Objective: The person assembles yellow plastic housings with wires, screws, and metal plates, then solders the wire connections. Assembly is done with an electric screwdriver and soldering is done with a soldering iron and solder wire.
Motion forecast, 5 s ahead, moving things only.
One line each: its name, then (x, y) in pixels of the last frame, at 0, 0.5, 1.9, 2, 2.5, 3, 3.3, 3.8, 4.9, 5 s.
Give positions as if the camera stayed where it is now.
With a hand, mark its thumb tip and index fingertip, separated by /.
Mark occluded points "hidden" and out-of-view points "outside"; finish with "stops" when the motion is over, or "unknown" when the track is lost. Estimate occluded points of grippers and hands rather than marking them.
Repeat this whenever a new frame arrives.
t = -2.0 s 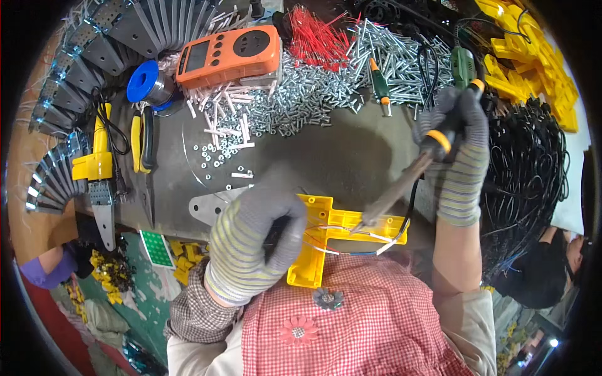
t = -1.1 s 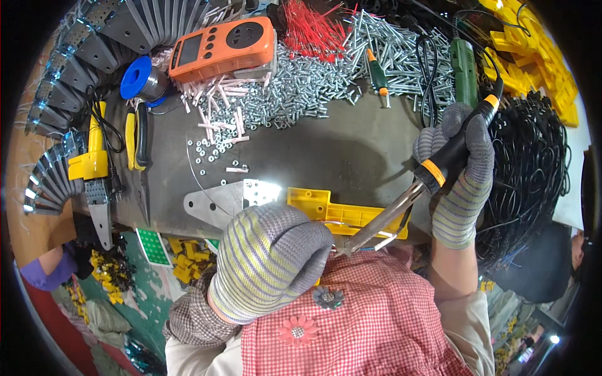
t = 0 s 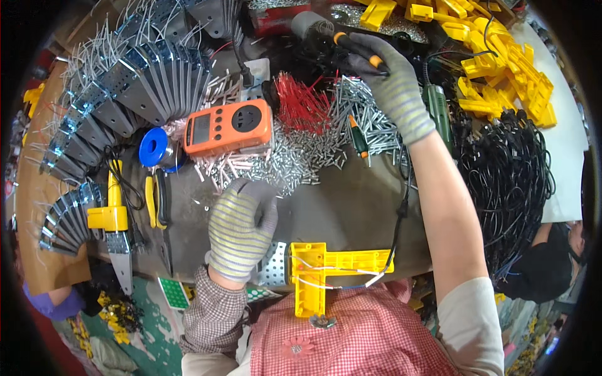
yellow housing with wired metal plate: (310, 265) (310, 265) (320, 269) (323, 269) (316, 273) (321, 272) (318, 271) (310, 277) (313, 276) (315, 277)
black power cord: (403, 209) (403, 209) (389, 213) (387, 214) (382, 215) (391, 214) (381, 215) (379, 214) (392, 211) (394, 212)
left hand: (266, 201)/(266, 195) (274, 229)/(280, 222) (328, 279)/(323, 269) (323, 280)/(323, 269) (326, 287)/(326, 271) (323, 290)/(319, 275) (323, 286)/(317, 273) (324, 283)/(319, 268) (315, 273)/(318, 258) (312, 273)/(318, 256)
right hand: (350, 61)/(351, 37) (389, 276)/(390, 264) (348, 266)/(349, 253) (346, 272)/(347, 256) (339, 273)/(348, 261) (355, 279)/(356, 264) (344, 283)/(349, 267) (340, 278)/(340, 255) (343, 279)/(346, 263) (344, 282)/(346, 265)

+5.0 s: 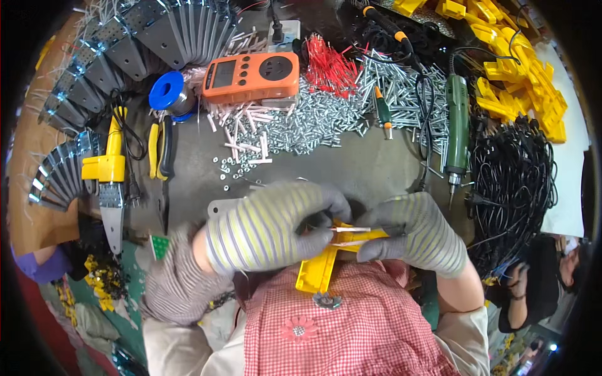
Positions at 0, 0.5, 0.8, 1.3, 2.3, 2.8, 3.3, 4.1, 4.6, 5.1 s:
yellow housing with wired metal plate: (329, 244) (328, 243) (327, 239) (327, 240) (258, 227) (212, 216) (212, 216) (300, 188) (306, 192) (291, 198)
small green and orange screwdriver: (383, 109) (383, 109) (385, 102) (432, 270) hidden hidden hidden (382, 119) stops
black power cord: (422, 183) (432, 150) (432, 150) (432, 150) (432, 150) (432, 150) (432, 150) (382, 182) (377, 187) (404, 164)
left hand: (329, 238)/(337, 220) (320, 238)/(347, 213) (318, 233)/(346, 206) (317, 231)/(344, 204) (367, 192)/(403, 144) (420, 287)/(434, 259) (290, 260)/(309, 202) (328, 230)/(323, 199) (302, 206)/(303, 196) (295, 262)/(295, 242)
right hand: (363, 251)/(365, 234) (367, 243)/(367, 206) (378, 138)/(385, 114) (435, 275)/(461, 233) (377, 239)/(381, 229) (222, 199)/(225, 193) (400, 122)/(393, 111) (391, 192)/(394, 177) (387, 202)/(379, 190) (333, 215)/(324, 200)

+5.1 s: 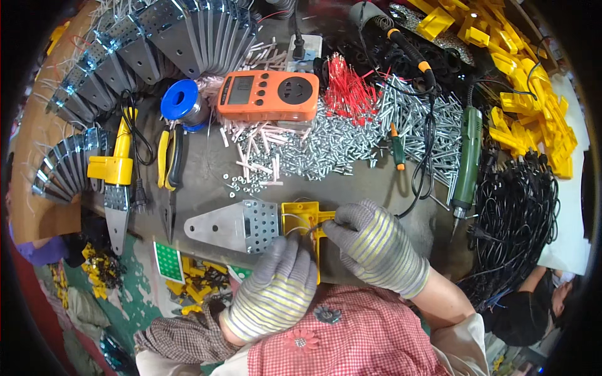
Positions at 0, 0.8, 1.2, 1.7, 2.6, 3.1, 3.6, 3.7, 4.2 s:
yellow housing with wired metal plate: (301, 224) (302, 212) (304, 220) (306, 220) (304, 220) (300, 223) (292, 243) (292, 242) (307, 252)
yellow housing cover: hidden hidden hidden hidden (440, 269) (347, 249) (304, 231) (304, 230) (318, 244)
left hand: (298, 283)/(300, 264) (313, 279)/(307, 259) (303, 278)/(303, 260) (304, 274)/(304, 260) (307, 271)/(306, 256) (303, 274)/(296, 259) (300, 284)/(322, 218) (300, 287)/(324, 218) (309, 275)/(324, 220)
right hand: (340, 243)/(333, 228) (326, 239)/(315, 226) (506, 121)/(505, 116) (519, 111)/(519, 103) (431, 244)/(440, 229) (343, 229)/(353, 201) (333, 235)/(335, 215) (333, 218)/(340, 206) (371, 156)/(375, 150)

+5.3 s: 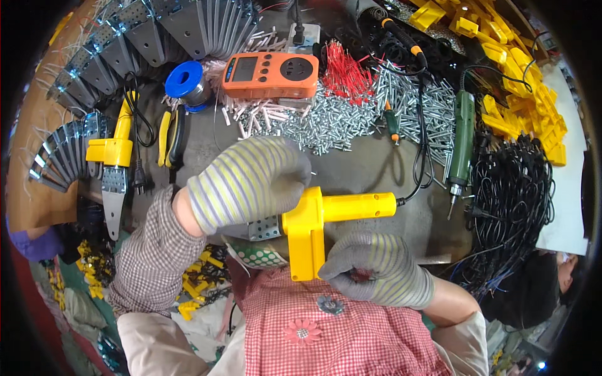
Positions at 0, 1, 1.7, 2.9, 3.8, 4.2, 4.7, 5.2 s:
left hand: (296, 192)/(298, 180) (358, 148)/(352, 146) (308, 159)/(315, 146) (368, 220)/(383, 201) (356, 212)/(375, 191) (396, 161)/(398, 155) (397, 155)/(406, 149) (335, 186)/(348, 171)
right hand: (333, 283)/(328, 275) (302, 287)/(277, 270) (371, 152)/(362, 135) (392, 208)/(376, 167) (381, 231)/(377, 217) (444, 191)/(445, 175) (441, 209)/(443, 191) (342, 237)/(340, 229)

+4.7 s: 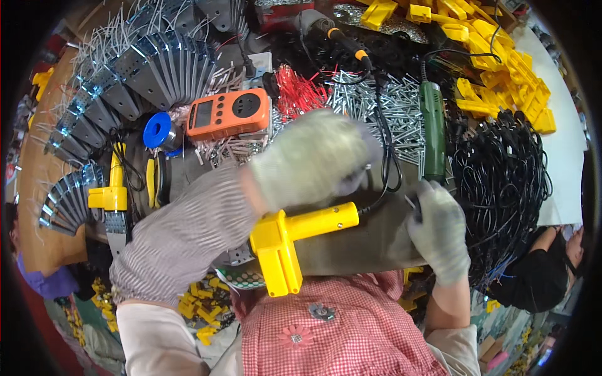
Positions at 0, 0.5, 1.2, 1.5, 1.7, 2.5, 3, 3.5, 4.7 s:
yellow housing with wired metal plate: (270, 242) (274, 249) (274, 248) (274, 239) (276, 235) (269, 232) (266, 229) (268, 227) (284, 201)
yellow housing cover: (278, 234) (281, 246) (288, 236) (339, 216) (345, 214) (344, 217) (348, 214) (348, 211) (288, 195)
green electric screwdriver: (434, 133) (434, 133) (434, 133) (433, 125) (468, 130) (429, 180) (450, 230) (438, 224) outside
left hand: (349, 168)/(356, 160) (293, 208)/(301, 193) (286, 214)/(283, 203) (333, 234)/(327, 204) (340, 232)/(322, 205) (334, 223)/(328, 207) (335, 233)/(325, 214) (336, 234)/(327, 212) (334, 179)/(328, 176)
right hand: (415, 209)/(413, 191) (308, 254)/(304, 247) (370, 197)/(381, 166) (436, 153)/(455, 123) (455, 162)/(460, 115) (357, 232)/(355, 148) (397, 266)/(388, 161) (385, 267)/(379, 185) outside/(291, 338)

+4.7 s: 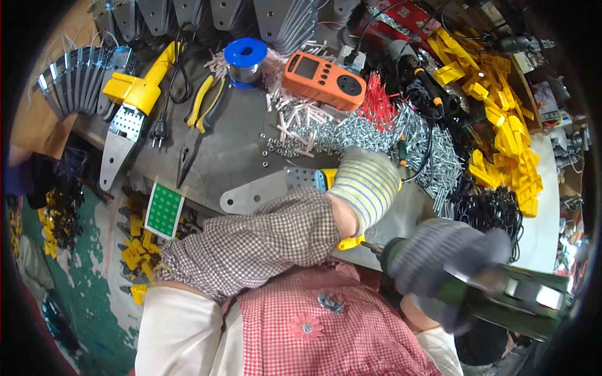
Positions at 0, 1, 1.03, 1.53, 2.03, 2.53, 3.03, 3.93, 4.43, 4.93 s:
yellow housing with wired metal plate: (327, 182) (339, 219) (339, 218) (343, 224) (337, 233) (333, 230) stops
yellow housing cover: (332, 179) (348, 214) (348, 213) (351, 220) (345, 228) (343, 225) stops
green electric screwdriver: (484, 291) (501, 232) (501, 222) (462, 162) (488, 195) (441, 209) (433, 207) stops
left hand: (383, 181)/(376, 177) (340, 212)/(342, 185) (330, 219)/(332, 185) (325, 243)/(335, 193) (318, 252)/(331, 206) (310, 252)/(332, 201) (310, 253)/(333, 201) (306, 223)/(304, 212) (313, 226)/(310, 213) (305, 226)/(309, 210)
right hand: (457, 338)/(459, 259) (492, 292)/(476, 196) (502, 284)/(478, 181) (451, 198)/(398, 171) (507, 200)/(467, 145) (485, 203)/(468, 188) (480, 200)/(462, 187) stops

